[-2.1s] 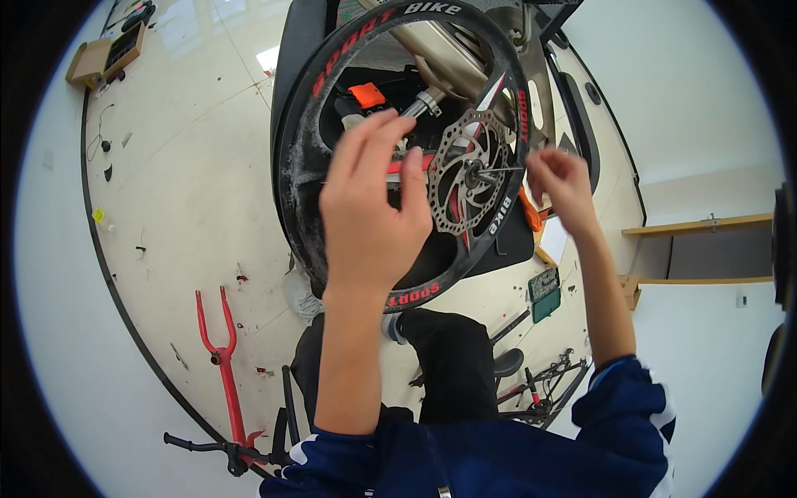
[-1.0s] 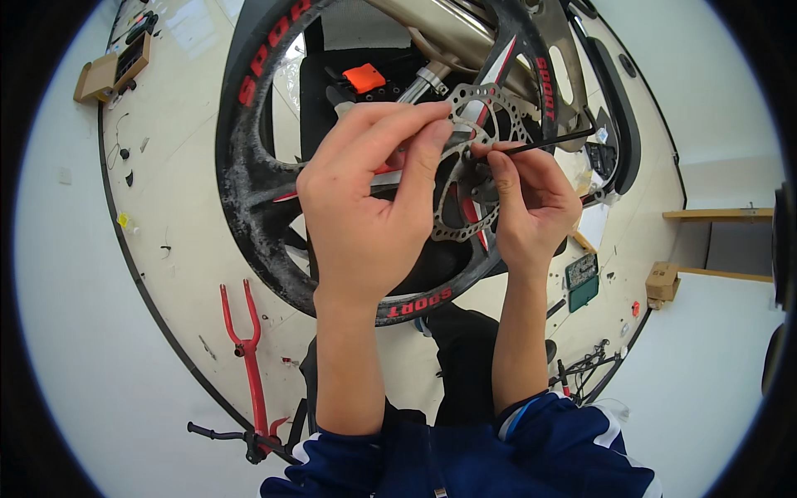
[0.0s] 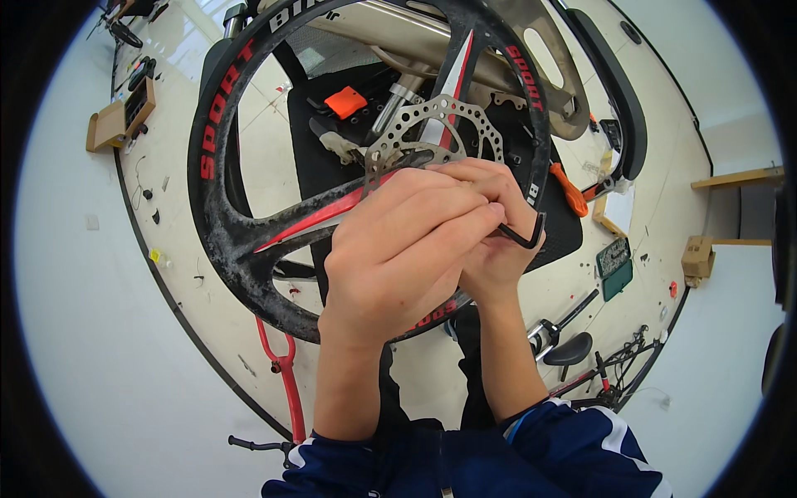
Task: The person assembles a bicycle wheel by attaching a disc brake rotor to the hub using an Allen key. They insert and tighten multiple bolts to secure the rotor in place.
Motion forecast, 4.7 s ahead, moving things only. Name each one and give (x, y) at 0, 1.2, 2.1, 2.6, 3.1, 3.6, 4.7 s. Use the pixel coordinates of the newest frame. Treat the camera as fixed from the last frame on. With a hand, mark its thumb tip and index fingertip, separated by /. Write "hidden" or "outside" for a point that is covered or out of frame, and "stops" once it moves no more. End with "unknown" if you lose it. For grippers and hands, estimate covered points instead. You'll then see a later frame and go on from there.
black three-spoke bicycle wheel: (374, 159) (374, 159) (374, 159) (374, 159) (395, 148) (369, 167) (371, 175)
silver disc brake rotor: (436, 143) (436, 143) (436, 143) (436, 143) (440, 150) (431, 189) (416, 192)
black Allen key: (516, 237) (489, 207) hidden hidden hidden (548, 185) hidden
left hand: (466, 218)/(487, 208) (437, 193)/(445, 175) (445, 222)/(451, 206) (404, 209)/(401, 186) (381, 143)/(377, 144) (380, 152)/(383, 165) (211, 242)/(192, 233)
right hand: (441, 205)/(448, 179) (503, 224)/(509, 205) (501, 296)/(476, 270) (463, 293)/(444, 259) (503, 299)/(459, 241) (610, 202)/(507, 181) (465, 119)/(456, 148)

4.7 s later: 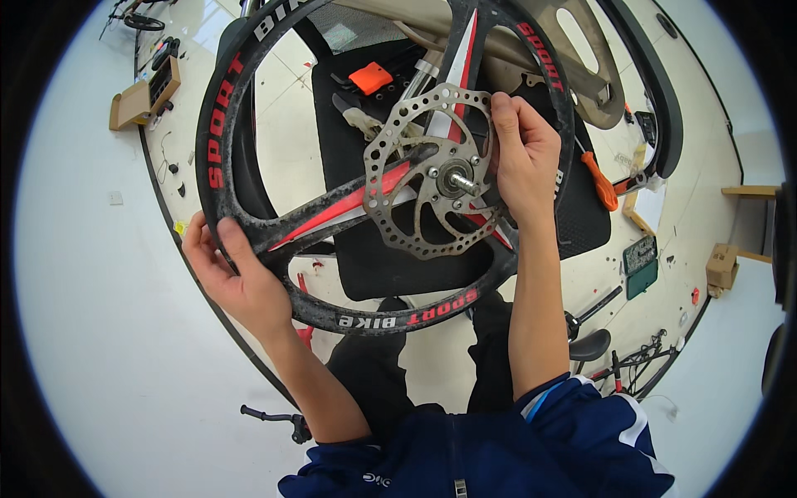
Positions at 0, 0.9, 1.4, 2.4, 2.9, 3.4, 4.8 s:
black Allen key: hidden hidden hidden (497, 147) (509, 147) (477, 156) (472, 175)
left hand: (226, 218)/(207, 209) (225, 203)/(227, 181) (381, 204)/(362, 152) (441, 194)/(437, 168) (422, 191)/(427, 162) (431, 171)/(429, 152) (430, 171)/(429, 152)
right hand: (493, 98)/(483, 127) (490, 89)/(475, 111) (568, 127)/(552, 161) (529, 113)/(517, 57) (557, 118)/(558, 75) (525, 142)/(531, 104) (588, 152)/(510, 151)

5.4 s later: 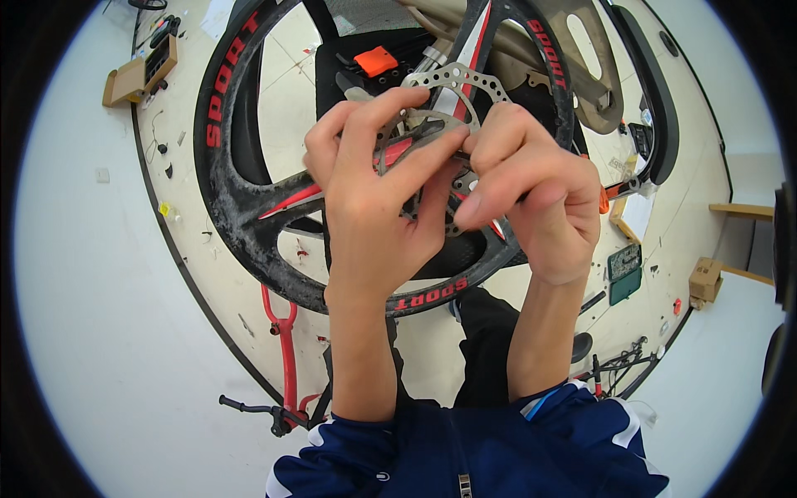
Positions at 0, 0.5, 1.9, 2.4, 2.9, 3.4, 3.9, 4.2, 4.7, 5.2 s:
black Allen key: (502, 154) (511, 151) (485, 136) (538, 180) (528, 150) (519, 126) (516, 135) (511, 127) (504, 154) (505, 144)
left hand: (438, 165)/(456, 139) (435, 157)/(447, 143) (450, 156)/(448, 142) (447, 160)/(452, 148) (456, 157)/(459, 141) (442, 151)/(446, 137) (450, 170)/(463, 142) (434, 164)/(437, 136) (434, 152)/(451, 125) (448, 155)/(448, 147)
right hand: (558, 204)/(462, 207) (477, 159)/(489, 131) (464, 157)/(503, 105) (573, 130)/(501, 127) (535, 171)/(497, 150) (481, 141)/(507, 113) (509, 142)/(511, 108) (526, 124)/(532, 94) (485, 154)/(493, 129) (477, 165)/(488, 124)

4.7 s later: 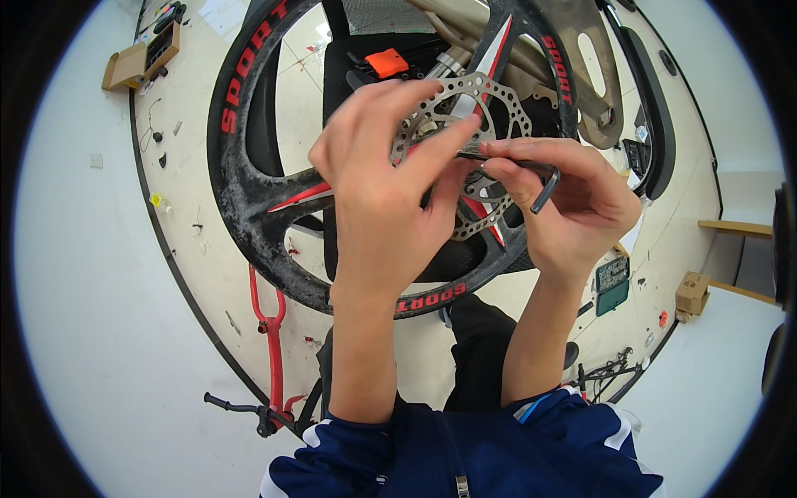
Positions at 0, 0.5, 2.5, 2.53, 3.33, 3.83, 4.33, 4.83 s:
black Allen key: (521, 164) (525, 155) (578, 158) (571, 161) (469, 189) stops
left hand: (449, 158)/(470, 133) (463, 161)/(466, 154) (409, 233)/(402, 225) (410, 234)/(403, 227) (433, 222)/(434, 210) (429, 200)/(444, 195) (429, 197)/(446, 191) (436, 196)/(455, 197)
right hand: (501, 164)/(513, 140) (496, 173)/(510, 135) (559, 171)/(548, 157) (557, 173)/(545, 160) (479, 207)/(477, 196) (481, 204)/(481, 196) (465, 209)/(459, 207) (481, 209)/(477, 203)

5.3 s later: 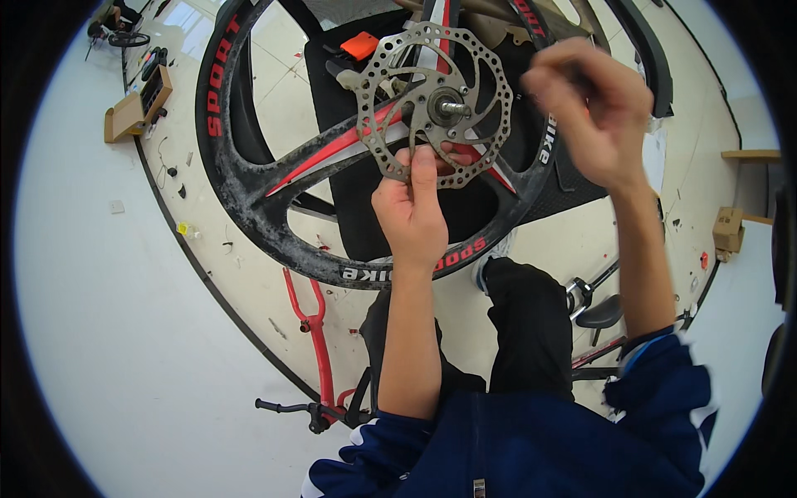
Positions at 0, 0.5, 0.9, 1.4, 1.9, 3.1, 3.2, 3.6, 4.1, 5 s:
black Allen key: (500, 116) (532, 100) (525, 97) (485, 138) (469, 137) (490, 116) (536, 84) (535, 101) (529, 96) (513, 83)
left hand: (422, 150)/(449, 149) (393, 158)/(412, 148) (390, 168)/(407, 157) (438, 148)/(438, 145) (445, 141)/(440, 148) (440, 139)/(444, 139) (438, 139)/(443, 136) (372, 164)/(375, 160) (378, 167)/(378, 166) (382, 55)/(389, 59)
right hand: (530, 82)/(529, 78) (497, 92)/(494, 86) (487, 90)/(487, 86) (491, 143)/(482, 152) (475, 153)/(475, 155) (513, 118)/(531, 119) (528, 100)/(546, 116) (502, 100)/(497, 104) (498, 97)/(493, 103) (492, 78)/(483, 88)

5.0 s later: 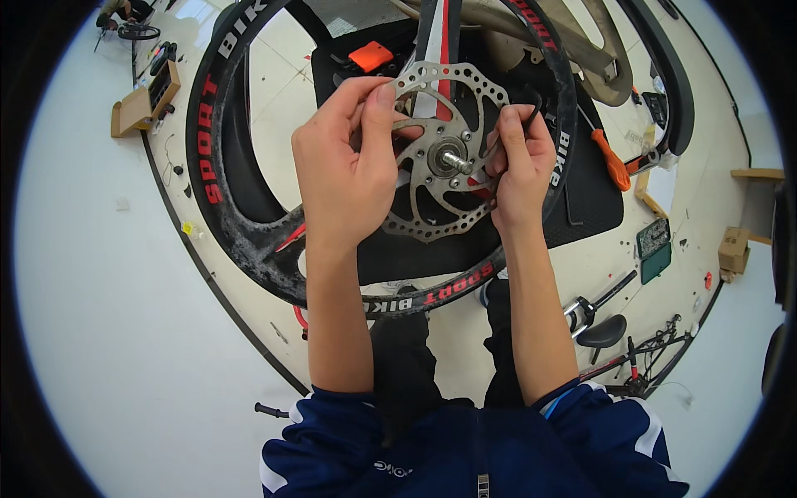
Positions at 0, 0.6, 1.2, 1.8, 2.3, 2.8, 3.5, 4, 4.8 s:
black three-spoke bicycle wheel: (384, 143) (378, 147) (376, 151) (380, 155) (376, 157) (374, 158) (377, 150) stops
black Allen key: (529, 117) (524, 119) (526, 117) (549, 127) (470, 187) (471, 185) (519, 109) (528, 120) (514, 80)
left hand: (389, 89)/(397, 90) (387, 99)/(395, 104) (384, 101)/(394, 110) (381, 101)/(394, 102) (380, 100)/(388, 96) (391, 103)/(392, 96) (379, 106)/(386, 94) (380, 103)/(394, 68) (193, 238)/(179, 222)
right hand: (507, 110)/(497, 121) (504, 109)/(498, 122) (503, 109)/(495, 121) (554, 135)/(532, 161) (480, 199)/(479, 246) (478, 204)/(486, 232) (500, 113)/(486, 111) (488, 99)/(477, 100) (487, 77)/(476, 98)

